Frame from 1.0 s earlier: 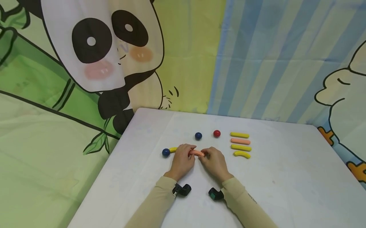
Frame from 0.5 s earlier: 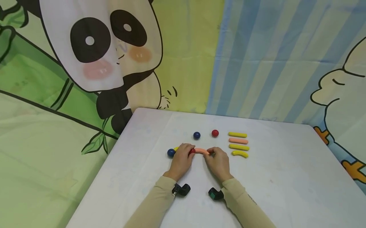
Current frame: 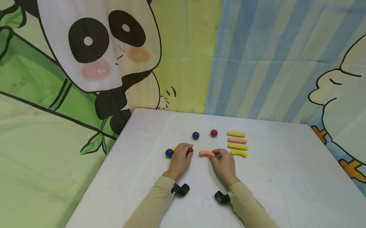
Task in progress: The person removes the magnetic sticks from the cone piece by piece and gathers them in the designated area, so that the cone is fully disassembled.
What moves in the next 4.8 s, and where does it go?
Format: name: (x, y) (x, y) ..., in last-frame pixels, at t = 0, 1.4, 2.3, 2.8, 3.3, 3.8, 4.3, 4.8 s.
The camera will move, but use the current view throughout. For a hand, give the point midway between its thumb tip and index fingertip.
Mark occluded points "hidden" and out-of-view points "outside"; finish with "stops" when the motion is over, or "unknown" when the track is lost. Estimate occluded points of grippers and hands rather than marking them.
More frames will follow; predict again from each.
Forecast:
pink curved magnetic stick: (207, 153) (238, 160) stops
red magnetic ball: (190, 150) (191, 151) (192, 150) (202, 157) (204, 158) (209, 149) (206, 140) (204, 138)
yellow curved magnetic stick: (175, 148) (175, 148) (182, 147) (192, 152) stops
blue magnetic ball: (169, 153) (169, 153) (179, 153) (184, 153) stops
left hand: (191, 150) (192, 149) (179, 147) (188, 151) stops
right hand: (210, 155) (243, 161) (234, 160) (203, 159) (200, 158) (206, 148) (204, 140) (203, 138)

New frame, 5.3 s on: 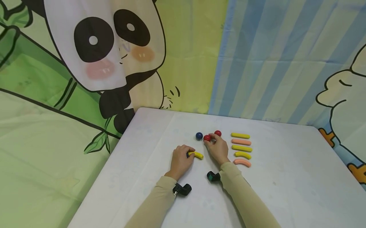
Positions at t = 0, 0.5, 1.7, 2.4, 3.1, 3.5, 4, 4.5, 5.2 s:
yellow curved magnetic stick: (196, 154) (196, 154) (206, 153) (213, 158) (240, 168) (242, 170) stops
left hand: (193, 153) (193, 153) (197, 153) (195, 152) (195, 152) (195, 152) (195, 151) (185, 145) (183, 144)
right hand: (205, 138) (208, 139) (208, 156) (216, 160) (244, 170) (247, 171) (247, 168) (209, 160) (192, 154)

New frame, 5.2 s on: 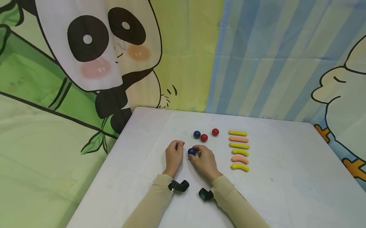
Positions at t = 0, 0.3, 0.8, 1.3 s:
blue magnetic ball: (192, 152) (207, 145) (213, 140) (212, 139)
right hand: (190, 152) (205, 145) (212, 140) (211, 139)

